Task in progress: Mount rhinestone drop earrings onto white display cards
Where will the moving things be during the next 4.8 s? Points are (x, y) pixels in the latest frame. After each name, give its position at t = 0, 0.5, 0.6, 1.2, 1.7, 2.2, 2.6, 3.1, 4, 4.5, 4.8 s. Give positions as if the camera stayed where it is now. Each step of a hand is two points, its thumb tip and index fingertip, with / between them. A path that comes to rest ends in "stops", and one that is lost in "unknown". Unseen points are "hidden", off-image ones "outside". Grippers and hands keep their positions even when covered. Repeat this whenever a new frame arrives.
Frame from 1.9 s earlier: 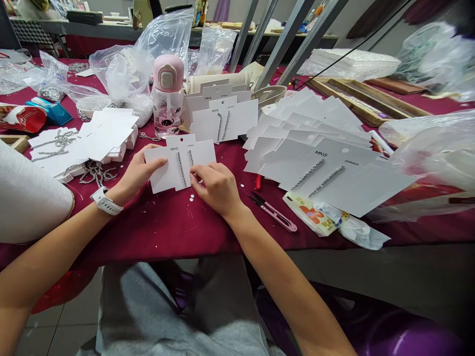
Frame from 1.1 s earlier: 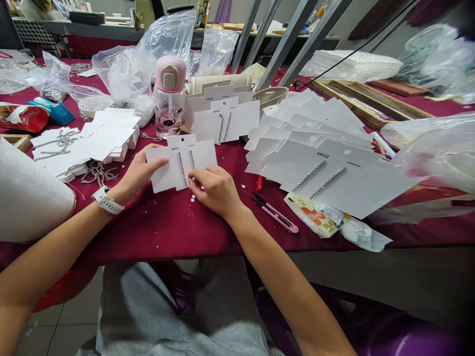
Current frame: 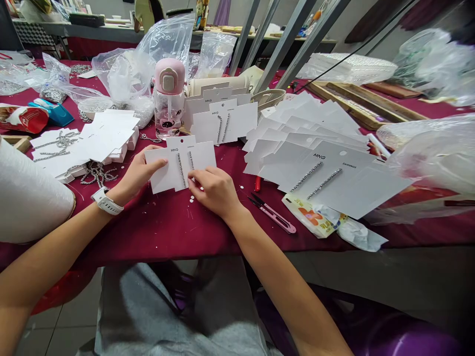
left hand: (169, 161)/(165, 155) (171, 162)/(169, 159) (172, 162)/(171, 162) (171, 168)/(175, 160) (173, 171)/(175, 158) (171, 162)/(174, 157) (168, 160)/(175, 156) (169, 159)/(175, 156) (171, 159)/(176, 158) (168, 156)/(175, 156) unknown
right hand: (191, 178)/(191, 181) (193, 176)/(191, 178) (192, 176)/(190, 179) (190, 183)/(189, 186) (190, 183)/(191, 185) (190, 182)/(190, 184) (193, 179)/(192, 181) (192, 182)/(191, 184) (190, 181)/(189, 182) (206, 166)/(204, 170) (215, 169)/(215, 179)

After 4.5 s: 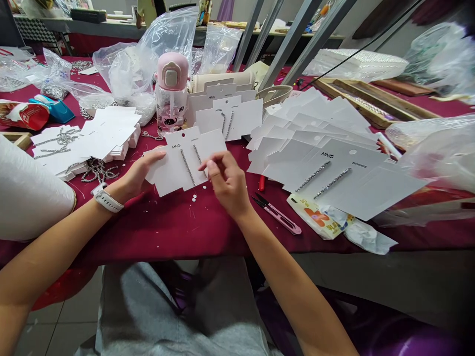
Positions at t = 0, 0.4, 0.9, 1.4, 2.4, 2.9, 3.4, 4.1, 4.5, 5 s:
white display card with rhinestone earrings: (186, 161) (192, 167) (195, 171) (193, 172) (192, 172) (192, 172) (192, 172) (193, 171) (194, 166) (193, 162)
right hand: (209, 164)/(207, 168) (218, 167)/(219, 177) (208, 181)/(216, 193) (205, 180)/(213, 189) (205, 180)/(213, 190) (206, 181)/(213, 190) (205, 181)/(214, 189) (200, 181)/(202, 189) (196, 180)/(198, 187) (194, 179)/(195, 182)

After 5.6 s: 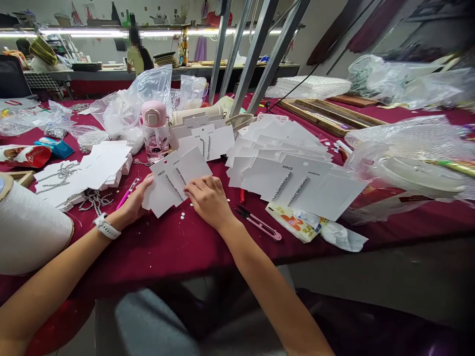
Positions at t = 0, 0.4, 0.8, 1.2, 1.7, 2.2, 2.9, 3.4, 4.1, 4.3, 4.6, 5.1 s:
left hand: (155, 177)/(162, 173) (154, 177)/(160, 172) (153, 175)/(159, 172) (156, 177)/(163, 174) (157, 179)/(164, 176) (158, 179)/(165, 179) (157, 180)/(166, 181) (158, 180)/(165, 184) (157, 181)/(164, 184) (158, 181)/(166, 183) stops

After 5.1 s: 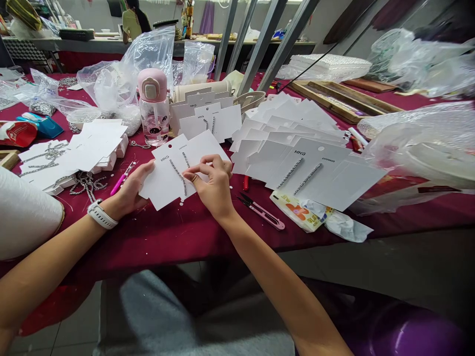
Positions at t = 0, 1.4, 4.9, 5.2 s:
white display card with rhinestone earrings: (181, 170) (179, 168) (161, 166) (158, 165)
left hand: (155, 163)/(166, 164) (149, 160)/(165, 161) (152, 173)/(151, 175) (156, 170)/(157, 173)
right hand: (182, 173)/(182, 173) (186, 170)/(189, 164) (170, 185)/(176, 165) (170, 184)/(177, 169)

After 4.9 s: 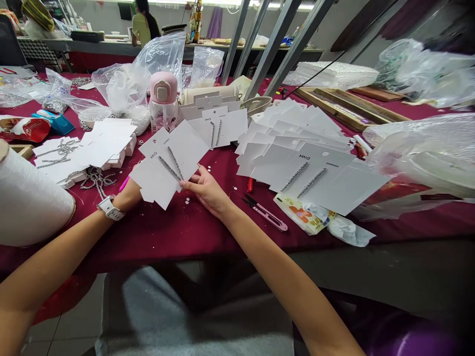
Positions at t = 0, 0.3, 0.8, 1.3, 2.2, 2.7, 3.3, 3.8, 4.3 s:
white display card with rhinestone earrings: (170, 164) (167, 162) (166, 185) (175, 201) (176, 199) stops
left hand: (161, 170)/(159, 173) (166, 167)/(166, 170) (169, 178)/(169, 185) (194, 199)/(187, 198) (176, 189)/(184, 192) (192, 200)/(188, 198) (192, 198)/(187, 202) (192, 196)/(188, 196) (191, 195)/(188, 195)
right hand: (179, 182)/(184, 164) (178, 181)/(184, 168) (238, 182)/(228, 176) (197, 207)/(193, 202) (187, 200)/(186, 202) (188, 198)/(189, 200) (192, 198)/(195, 194) (192, 194)/(192, 195) (193, 193)/(193, 195)

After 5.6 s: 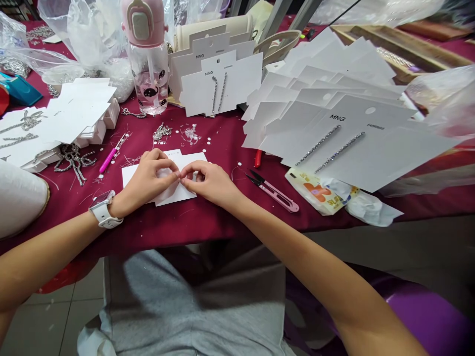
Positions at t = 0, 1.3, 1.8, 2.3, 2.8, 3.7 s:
left hand: (181, 174)/(179, 175) (171, 174)/(168, 179) (180, 175)/(178, 178) (185, 179)/(183, 178) (182, 176)/(181, 172) (182, 175)/(179, 176)
right hand: (181, 181)/(180, 178) (195, 180)/(199, 182) (193, 179)/(196, 181) (186, 173)/(187, 177) (184, 172)/(181, 175) (187, 172)/(185, 173)

